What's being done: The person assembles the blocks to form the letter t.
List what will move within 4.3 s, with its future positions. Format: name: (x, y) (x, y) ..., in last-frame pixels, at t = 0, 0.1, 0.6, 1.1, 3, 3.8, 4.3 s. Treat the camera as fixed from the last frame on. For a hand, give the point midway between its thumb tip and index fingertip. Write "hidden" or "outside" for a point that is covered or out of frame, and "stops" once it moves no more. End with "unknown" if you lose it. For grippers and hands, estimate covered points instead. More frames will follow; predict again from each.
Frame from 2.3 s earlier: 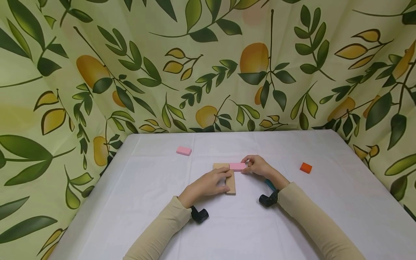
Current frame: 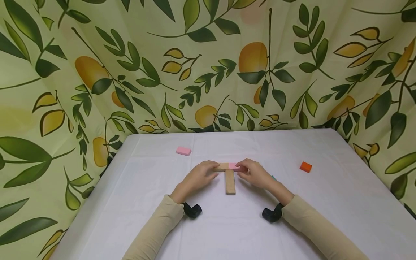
left hand: (221, 171) (219, 170) (210, 165) (201, 160) (184, 152) stops
right hand: (239, 172) (238, 172) (236, 176) (233, 180) unknown

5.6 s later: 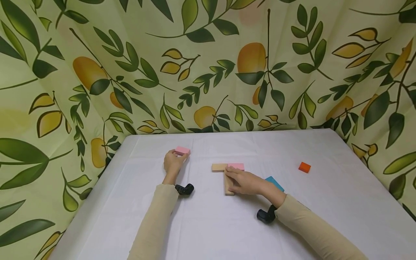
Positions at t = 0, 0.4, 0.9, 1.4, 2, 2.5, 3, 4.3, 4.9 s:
pink block: (183, 151) (184, 150) (189, 152) (195, 153) (198, 153) (202, 154) (204, 153) (212, 154) (216, 154)
left hand: (182, 153) (183, 152) (190, 153) (194, 154) (198, 155) (202, 156) (204, 155) (212, 157) (215, 156)

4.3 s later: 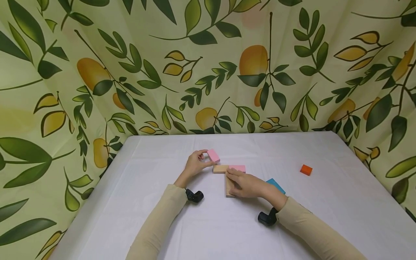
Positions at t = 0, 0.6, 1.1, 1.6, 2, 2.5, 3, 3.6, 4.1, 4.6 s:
pink block: (213, 155) (217, 156) (219, 156) (220, 155) (222, 155) (224, 155) (226, 156) stops
left hand: (213, 158) (217, 158) (218, 158) (220, 157) (222, 157) (224, 157) (226, 158) stops

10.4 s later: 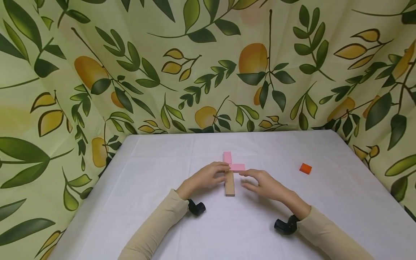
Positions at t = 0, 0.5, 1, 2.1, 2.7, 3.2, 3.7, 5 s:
right hand: (243, 181) (250, 183) (256, 181) (268, 177) (279, 175) (290, 173) (300, 171) (313, 169)

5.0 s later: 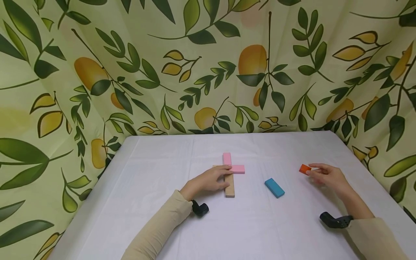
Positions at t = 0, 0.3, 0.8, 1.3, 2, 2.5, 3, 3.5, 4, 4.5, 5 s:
small orange block: (305, 169) (305, 169) (304, 169) (305, 169) (305, 168) (303, 169) (299, 170) (294, 170) (290, 170) (286, 170) (281, 171)
right hand: (313, 170) (313, 170) (313, 171) (314, 171) (314, 170) (311, 170) (307, 172) (302, 172) (296, 173) (292, 173) (287, 174)

